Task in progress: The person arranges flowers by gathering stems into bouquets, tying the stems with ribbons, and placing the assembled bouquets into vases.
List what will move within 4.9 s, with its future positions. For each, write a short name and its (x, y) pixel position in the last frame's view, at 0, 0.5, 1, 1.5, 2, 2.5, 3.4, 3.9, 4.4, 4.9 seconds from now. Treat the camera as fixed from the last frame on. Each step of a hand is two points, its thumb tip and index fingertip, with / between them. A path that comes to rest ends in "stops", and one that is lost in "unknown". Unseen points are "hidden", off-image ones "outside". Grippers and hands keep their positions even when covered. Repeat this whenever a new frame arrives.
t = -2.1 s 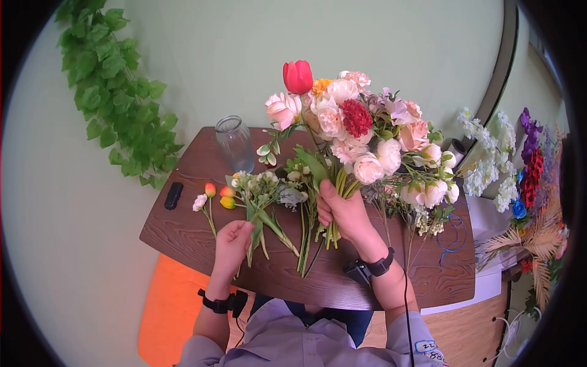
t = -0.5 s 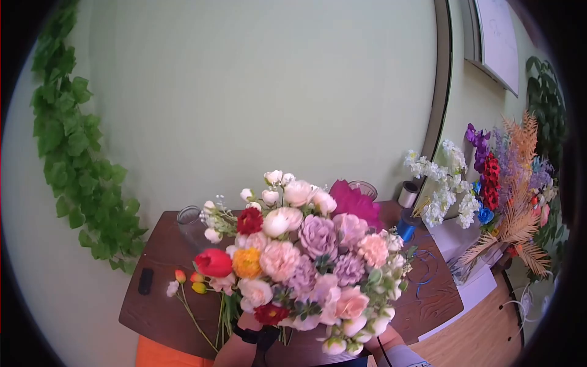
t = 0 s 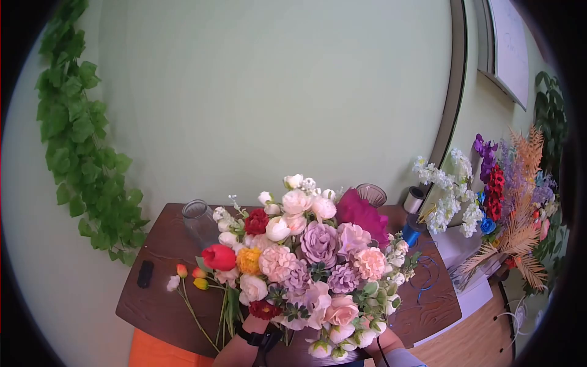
large mixed flower bouquet: (310, 268) (318, 272) (323, 271) (343, 258) (357, 237) (383, 222) (382, 224) (369, 217) (370, 217) (376, 219)
white bud sprig with baby's breath: hidden hidden hidden (285, 199) (298, 191) (315, 169) (304, 167) (288, 166) (288, 165) (294, 169)
white bud sprig with green stems: (270, 263) (270, 263) (270, 263) (270, 263) (270, 263) (270, 263) (256, 264) (267, 275) (270, 286) (270, 286)
fern bunch with red and yellow flowers: (283, 280) (283, 280) (283, 280) (283, 280) (283, 280) (283, 280) (283, 280) (283, 280) (296, 268) (295, 258)
right hand: (365, 329)/(367, 323) (370, 332)/(371, 327) (376, 329)/(373, 326) (365, 307)/(361, 309) (321, 255)/(319, 270) (342, 249)/(335, 263) (340, 250)/(326, 244) (329, 258)/(323, 262) (331, 253)/(322, 256) (334, 255)/(322, 257)

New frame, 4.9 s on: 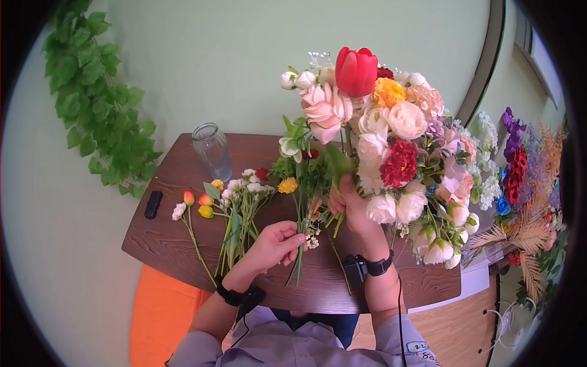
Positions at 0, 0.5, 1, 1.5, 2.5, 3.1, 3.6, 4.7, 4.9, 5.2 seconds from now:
large mixed flower bouquet: (394, 151) (403, 155) (391, 166) (364, 180) (335, 198) (342, 199) (342, 202) (331, 210) (324, 232) (328, 216)
white bud sprig with baby's breath: (308, 84) (318, 83) (303, 103) (290, 122) hidden hidden hidden hidden hidden hidden
fern bunch with red and yellow flowers: (298, 174) (267, 145) (243, 157) (232, 125) (261, 99) (250, 100) hidden hidden hidden hidden
left hand: (302, 236)/(306, 236) (292, 220)/(295, 212) (287, 218)/(290, 212) (277, 212)/(278, 207) (285, 204)/(285, 181) (279, 205)/(282, 190) unknown
right hand: (344, 183)/(332, 186) (350, 176)/(339, 183) (350, 191)/(338, 196) (338, 178)/(327, 181) (340, 144)/(331, 143) (326, 148)/(319, 145) (317, 151)/(311, 148) (295, 163)/(291, 158) (289, 165)/(284, 160) (285, 172)/(280, 167)

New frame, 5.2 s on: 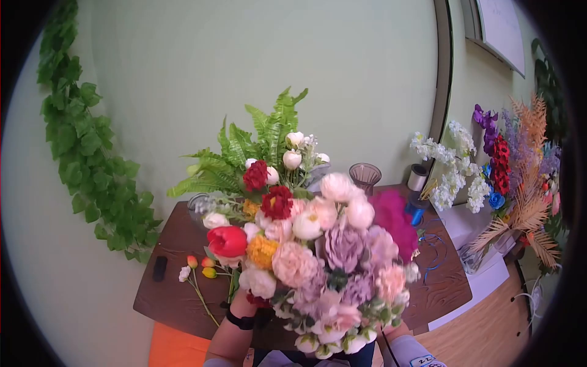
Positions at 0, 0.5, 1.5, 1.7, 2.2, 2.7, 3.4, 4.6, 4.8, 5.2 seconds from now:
large mixed flower bouquet: (316, 261) (320, 257) (322, 236) (309, 239) (300, 235) (289, 233) (257, 225) (229, 253) (243, 253) (252, 256)
fern bunch with red and yellow flowers: hidden hidden (266, 150) (262, 154) (251, 153) (243, 159) (241, 137) (229, 185) (251, 186) (260, 194)
right hand: (271, 231)/(267, 227) (270, 241)/(266, 237) (260, 244)/(256, 240) (259, 252)/(255, 249) (259, 254)/(254, 252) (242, 247)/(236, 245) (275, 274)/(268, 265) (432, 279)/(434, 279) (437, 276)/(441, 274) (425, 275)/(429, 276)

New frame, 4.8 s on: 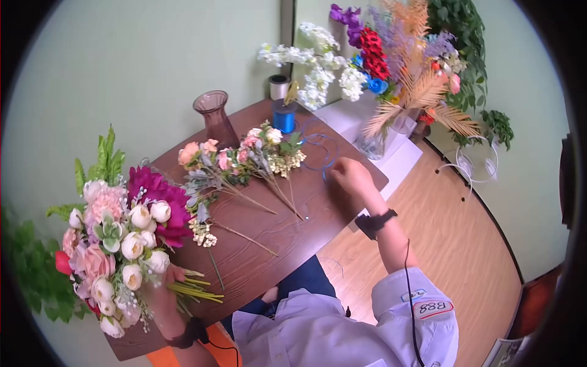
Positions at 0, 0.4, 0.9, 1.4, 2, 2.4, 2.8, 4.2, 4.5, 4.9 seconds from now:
large mixed flower bouquet: (124, 243) (134, 242) (130, 239) (127, 237) (127, 177) (129, 177) (128, 181) (84, 210) (89, 207) (100, 203)
fern bunch with red and yellow flowers: (96, 172) (108, 176) (108, 179) (106, 178) (91, 124) (101, 132) hidden hidden hidden hidden
blue ribbon piece: (319, 152) (319, 152) (317, 150) (313, 135) (210, 194) (200, 198) (194, 203) (151, 221) (167, 232) (163, 205)
left hand: (162, 260)/(166, 270) (170, 263)/(175, 274) (170, 266)/(170, 272) (165, 260)/(169, 265) (168, 202)/(175, 184) (171, 200)/(182, 192) (166, 206)/(169, 211) (123, 232)/(123, 237) (126, 231)/(127, 234) (137, 227)/(138, 229)
right hand: (335, 173)/(339, 169) (322, 176)/(328, 175) (326, 168)/(326, 161) (316, 124)/(315, 125) (214, 190)/(214, 189) (202, 198)/(205, 199) (210, 195)/(212, 196) (165, 223)/(166, 221) (188, 220)/(191, 219) (164, 197)/(157, 207)

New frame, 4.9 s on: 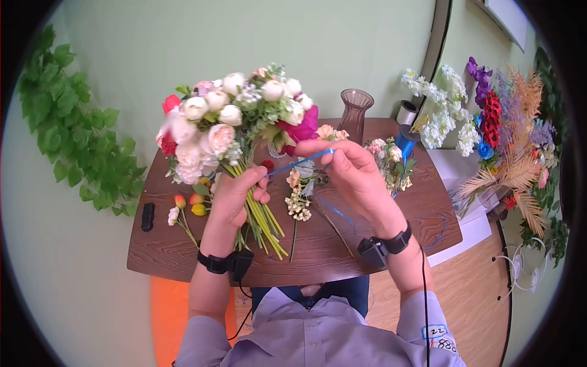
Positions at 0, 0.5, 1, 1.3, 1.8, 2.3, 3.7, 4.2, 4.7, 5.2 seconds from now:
large mixed flower bouquet: (234, 128) (246, 133) (271, 141) (272, 144) (267, 150) (264, 152) (252, 153) (289, 157) (294, 159) (290, 157)
blue ribbon piece: (303, 162) (291, 169) (272, 182) (267, 191) (268, 200) (266, 195) (279, 231) (293, 236) (299, 241) (292, 232)
left hand: (262, 169)/(260, 170) (275, 170)/(277, 168) (289, 184)/(288, 185) (290, 201)/(290, 196) (273, 193)/(284, 204) (277, 193)/(290, 197) (272, 190)/(278, 195) (291, 220)/(288, 195) (293, 224)/(291, 199) (287, 216)/(283, 209)
right hand: (332, 155)/(316, 161) (306, 172)/(285, 158) (293, 181)/(283, 170) (291, 191)/(279, 179) (290, 205)/(279, 191) (288, 215)/(284, 208) (298, 207)/(301, 199) (272, 210)/(273, 207) (284, 208)/(277, 202) (274, 208)/(268, 205)

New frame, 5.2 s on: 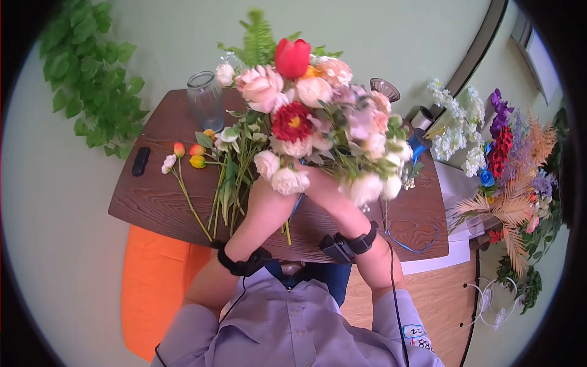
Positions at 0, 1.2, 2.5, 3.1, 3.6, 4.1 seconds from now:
large mixed flower bouquet: (314, 124) (268, 86) (273, 88) (304, 111) (356, 111) (370, 129)
fern bunch with red and yellow flowers: (260, 44) hidden hidden hidden (338, 64) (373, 57)
blue ribbon piece: (298, 202) (321, 168) (321, 162) (315, 176) (307, 169) (314, 144)
left hand: (296, 184)/(293, 177) (276, 146)/(270, 151) (283, 163)/(282, 178) (307, 186)/(302, 200) (313, 191)/(304, 187) (294, 177)/(294, 155)
right hand: (286, 173)/(279, 169) (392, 178)/(385, 189) (411, 129)/(404, 134) (361, 138)/(349, 147) (269, 132)/(268, 131) (283, 129)/(284, 129)

